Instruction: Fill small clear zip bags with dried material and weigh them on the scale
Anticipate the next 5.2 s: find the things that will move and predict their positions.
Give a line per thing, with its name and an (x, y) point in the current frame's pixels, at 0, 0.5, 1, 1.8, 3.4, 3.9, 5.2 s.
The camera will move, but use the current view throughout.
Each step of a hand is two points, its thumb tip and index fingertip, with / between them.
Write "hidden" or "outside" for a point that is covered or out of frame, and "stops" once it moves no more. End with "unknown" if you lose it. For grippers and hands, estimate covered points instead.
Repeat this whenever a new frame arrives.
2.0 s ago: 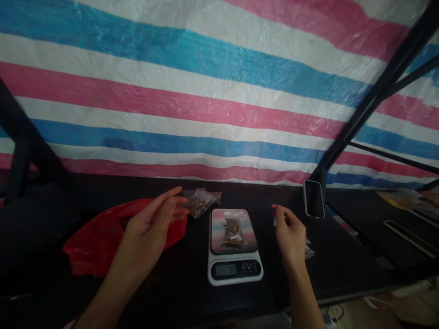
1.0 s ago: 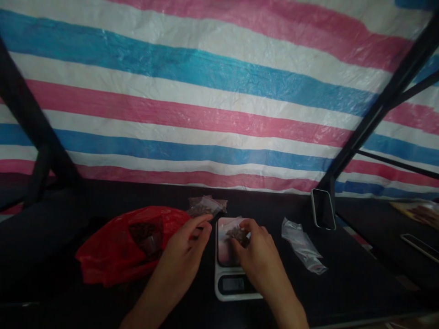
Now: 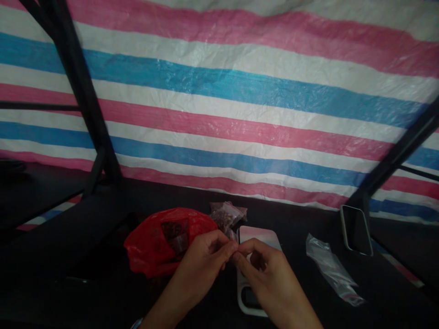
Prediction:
small clear zip bag of dried material: (233, 243) (227, 244) (184, 223) (183, 225) (250, 237) (249, 242) (266, 249)
left hand: (240, 241)/(232, 257) (227, 239)/(225, 250) (149, 207)/(146, 225) (133, 214)/(141, 227) (237, 227)/(239, 228) (241, 230)/(244, 228) (225, 216)/(230, 214)
right hand: (232, 252)/(231, 262) (239, 254)/(241, 232) (186, 232)/(183, 218) (190, 228)/(182, 216) (258, 222)/(260, 225) (254, 226)/(256, 220) (312, 225)/(307, 224)

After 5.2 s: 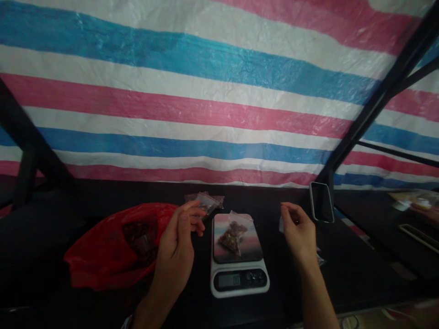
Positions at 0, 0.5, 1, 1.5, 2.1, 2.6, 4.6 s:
small clear zip bag of dried material: (233, 236) (233, 236) (233, 236) (235, 233) (221, 235) (221, 230) (155, 214)
left hand: (185, 209)/(197, 205) (182, 210)/(198, 209) (183, 210)/(197, 211) (237, 235)/(238, 252) (225, 225)/(226, 239) (216, 234)/(212, 244) (136, 243)/(134, 231)
right hand: (281, 205)/(278, 204) (281, 205)/(278, 205) (267, 207)/(264, 207) (239, 223)/(240, 208) (216, 236)/(222, 213) (229, 220)/(234, 213) (151, 219)/(160, 209)

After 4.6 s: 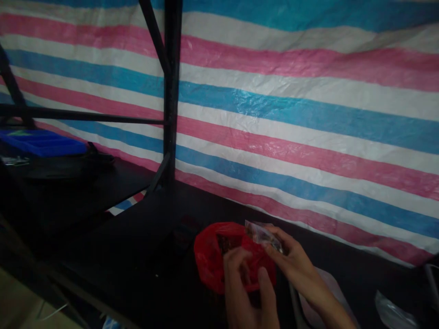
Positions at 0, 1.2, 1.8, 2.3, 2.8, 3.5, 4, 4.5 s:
small clear zip bag of dried material: (264, 238) (306, 275) (314, 285) (315, 289) (314, 290) (328, 300) stops
left hand: (253, 260)/(244, 245) (311, 273)/(295, 234) (312, 263)/(312, 265) (314, 269)/(316, 268) (320, 270)/(320, 275) (295, 247)/(288, 240) (298, 256)/(295, 251) (299, 258)/(296, 255)
right hand: (260, 241)/(256, 231) (328, 276)/(318, 276) (334, 274)/(329, 283) (328, 271)/(323, 276) (327, 271)/(320, 275) (415, 280)/(399, 273) (434, 307)/(419, 300) (399, 293)/(378, 283)

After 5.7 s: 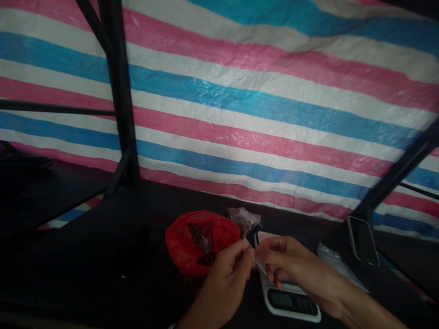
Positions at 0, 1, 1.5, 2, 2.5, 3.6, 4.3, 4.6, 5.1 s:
small clear zip bag of dried material: (257, 260) (164, 251) (166, 247) (198, 244) (200, 240) (175, 239) (183, 237) (186, 237) (278, 253)
small clear plastic scoop cup: (205, 243) (205, 238) (203, 232) (213, 226) (213, 214) (203, 223) (198, 212) hidden hidden
left hand: (255, 245)/(250, 269) (169, 243)/(174, 237) (174, 237)/(169, 231) (199, 243)/(195, 225) (199, 237)/(194, 222) (183, 235)/(175, 223) (185, 236)/(180, 223) (186, 238)/(181, 220) (248, 252)/(236, 224)
right hand: (255, 252)/(257, 262) (207, 245)/(206, 236) (203, 237)/(197, 229) (216, 228)/(202, 220) (217, 214)/(199, 208) (207, 225)/(198, 218) (203, 212)/(186, 210) (197, 229)/(188, 225) (279, 228)/(279, 230)

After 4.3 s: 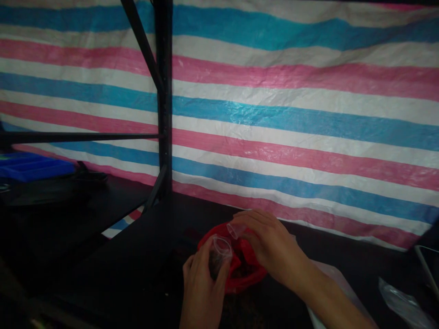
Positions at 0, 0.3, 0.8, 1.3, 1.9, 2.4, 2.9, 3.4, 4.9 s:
small clear zip bag of dried material: (219, 255) (224, 256) (334, 287) (340, 297) (340, 297) (342, 296) (298, 277) (294, 274) (292, 241)
left hand: (225, 255)/(215, 240) (226, 257)/(218, 237) (296, 282)/(277, 245) (291, 271)/(283, 252) (285, 269)/(282, 261) (277, 269)/(273, 260) (295, 263)/(290, 267) (287, 262)/(285, 267) (263, 262)/(268, 261)
right hand: (244, 230)/(226, 227) (239, 249)/(230, 243) (333, 255)/(329, 257) (376, 265)/(363, 263) (349, 255)/(338, 254) (336, 258)/(329, 250) (310, 259)/(305, 246) (301, 257)/(296, 246) (318, 223)/(316, 223)

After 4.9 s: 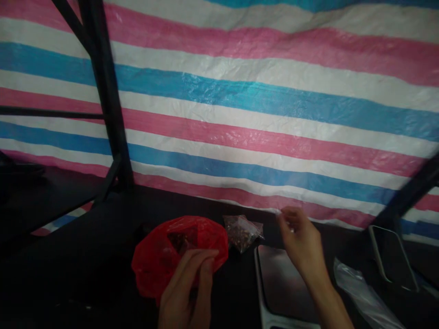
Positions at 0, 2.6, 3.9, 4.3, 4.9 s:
red plastic bag of dried material: (177, 253) (201, 269) (198, 284) (197, 294) (196, 294)
small clear plastic scoop cup: hidden hidden (197, 231) (196, 245) (185, 245)
small clear zip bag: hidden (164, 251) (177, 246) (183, 253) (181, 252)
left hand: (202, 260)/(213, 257) (169, 260)/(171, 248) (180, 241)/(189, 223) (189, 255)/(190, 223) (188, 256)/(192, 229)
right hand: (274, 212)/(275, 211) (214, 263)/(201, 256) (197, 237)/(192, 219) (201, 252)/(177, 245) (199, 243)/(158, 242)

